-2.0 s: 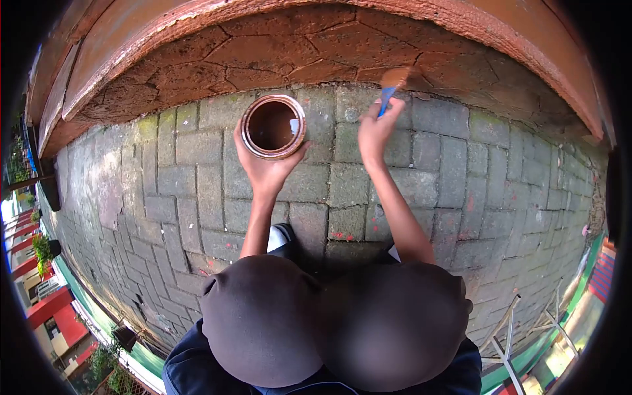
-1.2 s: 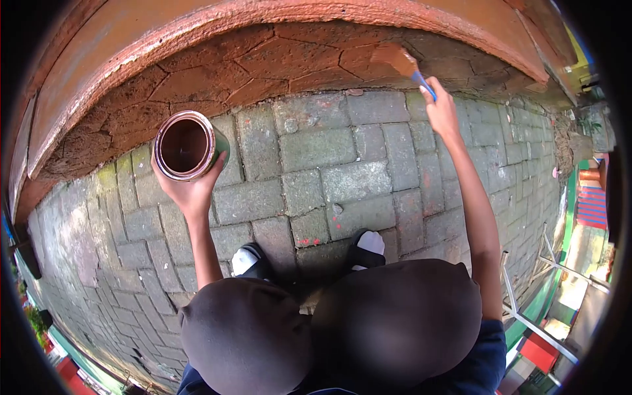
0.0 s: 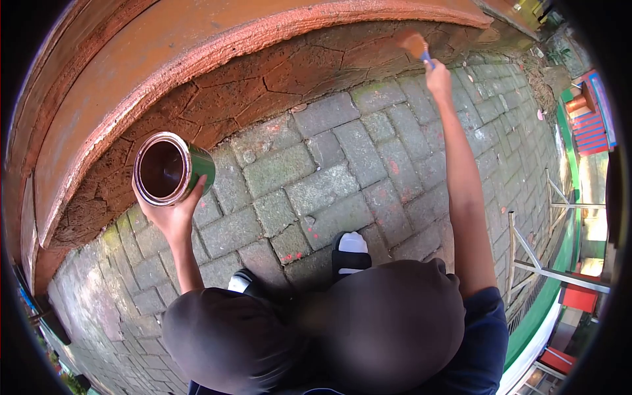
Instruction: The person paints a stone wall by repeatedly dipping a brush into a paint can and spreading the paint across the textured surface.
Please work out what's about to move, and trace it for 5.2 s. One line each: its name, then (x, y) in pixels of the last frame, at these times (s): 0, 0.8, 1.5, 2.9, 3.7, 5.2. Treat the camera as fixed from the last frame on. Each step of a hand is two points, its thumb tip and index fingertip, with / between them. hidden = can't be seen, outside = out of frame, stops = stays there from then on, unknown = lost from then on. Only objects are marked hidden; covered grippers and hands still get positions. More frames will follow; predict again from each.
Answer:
green paint can: (172, 170) (163, 122) (66, 149) (193, 182) (220, 196) (205, 176)
paintbrush with blue handle: (423, 52) (283, 64) (282, 78) (236, 114) (221, 185) (201, 139)
left hand: (200, 178)/(148, 161) (180, 139)/(139, 100) (84, 165)/(54, 122) (213, 202)/(179, 164) (237, 226)/(209, 173) (228, 189)/(190, 151)
right hand: (424, 60)/(427, 62) (286, 100)/(288, 96) (299, 83)/(311, 80) (263, 116)/(280, 115) (226, 183)/(242, 165) (207, 128)/(235, 109)

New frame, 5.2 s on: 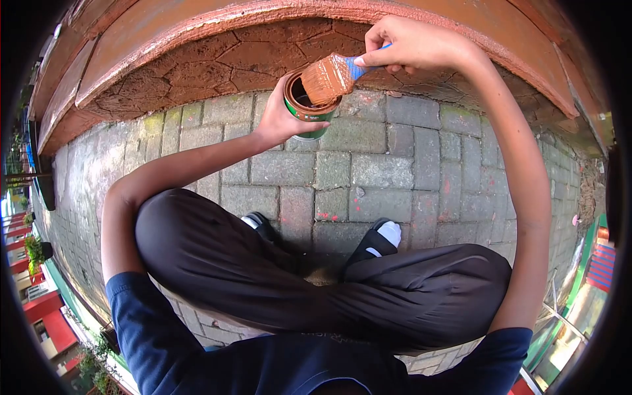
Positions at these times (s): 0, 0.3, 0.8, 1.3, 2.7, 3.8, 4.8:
green paint can: (310, 104) (312, 103) (303, 101) (304, 91) (310, 109) (319, 117) (326, 113)
paintbrush with blue handle: (344, 70) (349, 71) (346, 62) (356, 50) (510, 108) (480, 82) (385, 59)
left hand: (327, 125)/(305, 76) (326, 127)/(306, 74) (324, 111)/(296, 77) (325, 96)/(295, 71) (322, 134)/(311, 88) (327, 143)/(321, 98) (335, 139)/(327, 93)
right hand: (358, 65)/(385, 66) (368, 67)/(393, 67) (366, 64)/(382, 66) (371, 59)/(383, 63) (510, 116)/(504, 127) (484, 96)/(485, 104) (393, 77)/(398, 85)

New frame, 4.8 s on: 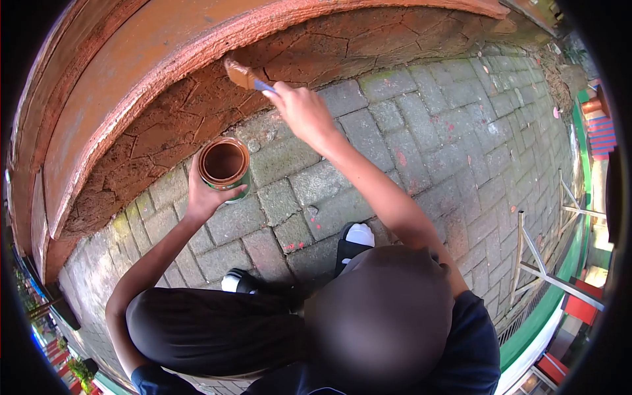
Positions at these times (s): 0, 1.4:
green paint can: (225, 168) (155, 257)
paintbrush with blue handle: (252, 82) (190, 183)
left hand: (245, 187)/(218, 147) (176, 266)/(136, 246)
right hand: (268, 94)/(281, 98) (206, 187)/(216, 185)

